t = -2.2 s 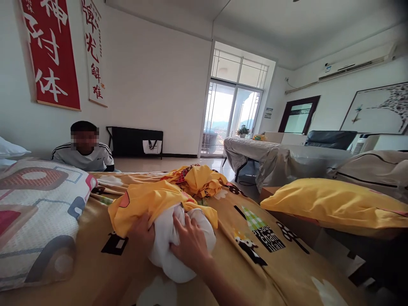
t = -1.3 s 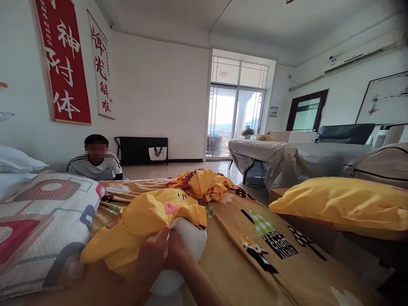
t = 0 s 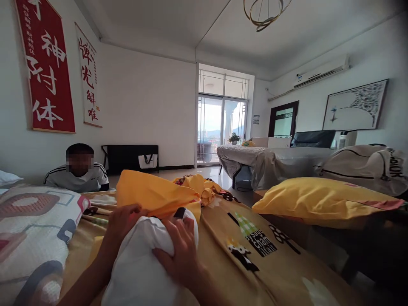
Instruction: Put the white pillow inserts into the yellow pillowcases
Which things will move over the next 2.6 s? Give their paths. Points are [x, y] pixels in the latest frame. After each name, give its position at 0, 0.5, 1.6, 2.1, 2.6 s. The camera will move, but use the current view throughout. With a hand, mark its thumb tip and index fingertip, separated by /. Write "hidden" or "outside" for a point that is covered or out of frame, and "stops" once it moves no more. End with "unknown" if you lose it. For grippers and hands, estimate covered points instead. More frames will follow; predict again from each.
white pillow insert: [145, 262] [144, 271] hidden hidden [135, 227]
yellow rabbit-print pillowcase: [153, 200] [151, 208] [97, 223] [75, 208] [169, 190]
left hand: [133, 217]/[134, 218] [140, 222]/[140, 220] [133, 240]/[144, 235] [127, 213]/[135, 213] [123, 188]/[127, 189]
right hand: [153, 249]/[160, 221] [148, 231]/[146, 221] unknown

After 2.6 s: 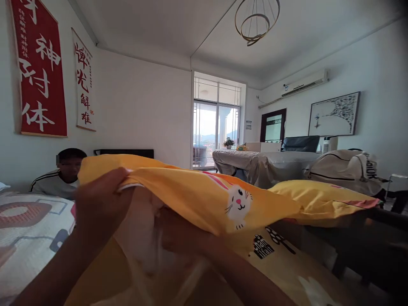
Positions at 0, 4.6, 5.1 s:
white pillow insert: [139, 234] [160, 237] [160, 235]
yellow rabbit-print pillowcase: [175, 196] [167, 271] [161, 277]
right hand: [162, 239]/[155, 228] [245, 258]/[244, 257] [255, 257]/[255, 263]

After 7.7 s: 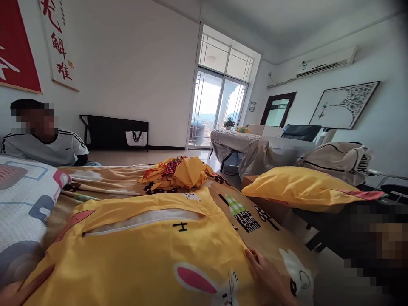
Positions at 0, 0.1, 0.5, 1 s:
white pillow insert: [145, 220] [147, 219] [146, 226] [163, 221]
yellow rabbit-print pillowcase: [143, 253] [145, 252] [145, 255] [155, 256]
right hand: [243, 250]/[241, 252] [240, 248]/[236, 248] [251, 256]/[247, 257] [217, 203]/[218, 193]

